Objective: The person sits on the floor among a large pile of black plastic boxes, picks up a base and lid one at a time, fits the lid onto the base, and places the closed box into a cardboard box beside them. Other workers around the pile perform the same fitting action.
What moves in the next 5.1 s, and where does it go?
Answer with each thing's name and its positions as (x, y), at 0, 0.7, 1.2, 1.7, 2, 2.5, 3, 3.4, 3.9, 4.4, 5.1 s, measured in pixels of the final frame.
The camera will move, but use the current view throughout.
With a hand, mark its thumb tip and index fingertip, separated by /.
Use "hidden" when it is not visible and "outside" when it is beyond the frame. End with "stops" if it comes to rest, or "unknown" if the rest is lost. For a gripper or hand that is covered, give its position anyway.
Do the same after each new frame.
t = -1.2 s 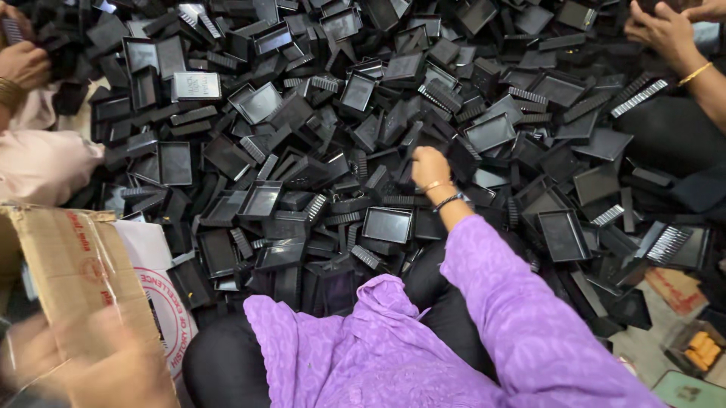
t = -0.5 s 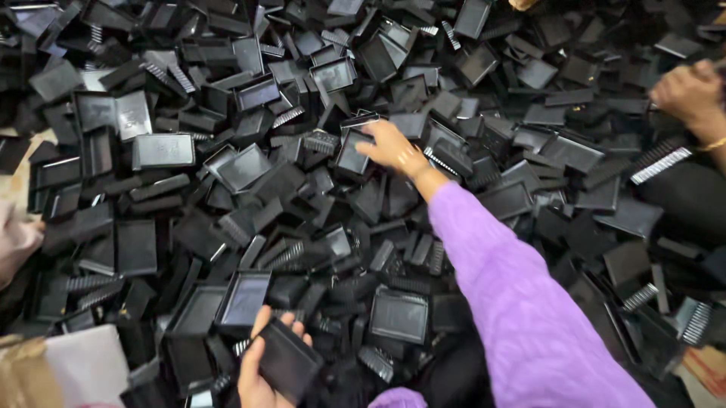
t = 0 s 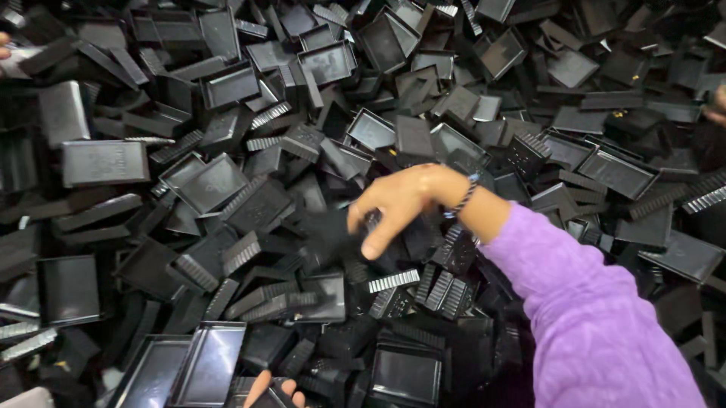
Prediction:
black plastic box base: (272, 398) (281, 406) (281, 402) (281, 398) (281, 395) (359, 380) outside outside outside hidden hidden
black plastic box lid: hidden hidden hidden (385, 123) (334, 215) (385, 354) (359, 397) outside outside hidden hidden
black plastic box base: hidden hidden hidden hidden hidden (368, 312) (368, 312) (368, 312) (368, 312) (364, 276) outside
right hand: (377, 246)/(360, 227) (385, 119)/(382, 117) (388, 125)/(391, 92) (390, 137)/(371, 111) (389, 216)/(347, 202) (417, 383)/(392, 347) outside/(367, 390) outside outside (353, 289)/(359, 285) (418, 143)/(420, 97)

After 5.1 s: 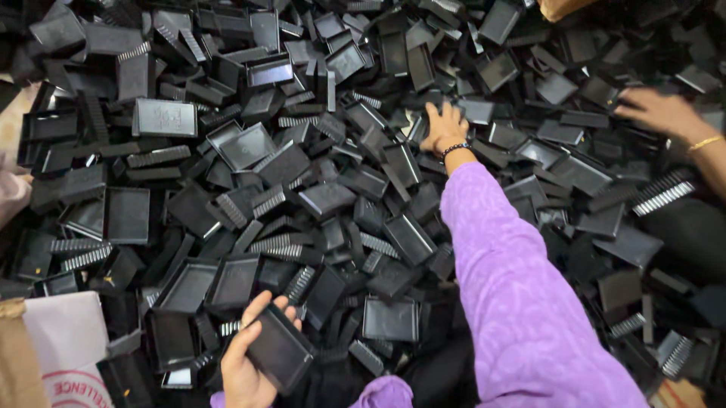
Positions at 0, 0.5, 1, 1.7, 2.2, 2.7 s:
black plastic box base: (279, 348) (293, 343) (304, 382) outside outside hidden
black plastic box lid: (429, 127) (387, 219) (317, 344) (291, 407) outside hidden
left hand: (255, 325)/(267, 293) (270, 308)/(280, 287) (286, 339)/(302, 300) outside/(250, 352) outside/(232, 370) outside
right hand: (422, 144)/(427, 104) (394, 243)/(405, 189) (323, 387)/(340, 351) outside/(299, 397) outside/(277, 391) (337, 222)/(334, 213)

